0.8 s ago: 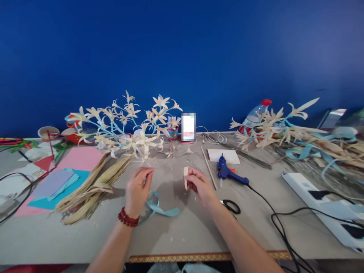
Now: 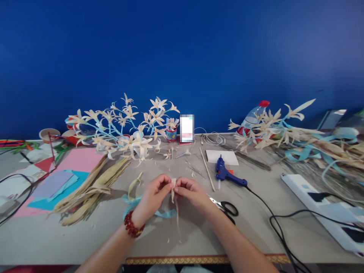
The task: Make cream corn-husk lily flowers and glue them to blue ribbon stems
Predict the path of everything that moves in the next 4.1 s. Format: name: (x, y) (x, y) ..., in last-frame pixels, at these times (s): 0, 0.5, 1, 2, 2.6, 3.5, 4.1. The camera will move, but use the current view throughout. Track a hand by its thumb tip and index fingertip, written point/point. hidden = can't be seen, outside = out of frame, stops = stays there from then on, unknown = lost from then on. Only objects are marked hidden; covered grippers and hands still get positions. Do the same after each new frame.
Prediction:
small cream corn-husk piece: (173, 188) (173, 188) (173, 190) (182, 183) (176, 182) (172, 184) (173, 188)
thin corn-husk strip: (177, 218) (180, 213) (178, 213) (164, 176) (158, 172) stops
black-handled scissors: (224, 208) (224, 208) (224, 208) (224, 208) (224, 208) (212, 210) (183, 211)
left hand: (173, 183)/(173, 189) (172, 182)/(172, 185) (174, 185)/(171, 190) (150, 172)/(151, 170) (175, 187)/(173, 190) (173, 189)/(171, 189) (174, 193)/(172, 195)
right hand: (173, 188)/(177, 192) (173, 187)/(177, 192) (173, 187)/(177, 188) (186, 178)/(190, 179) (182, 174)/(180, 180) (220, 221)/(218, 220) (179, 218)/(182, 219)

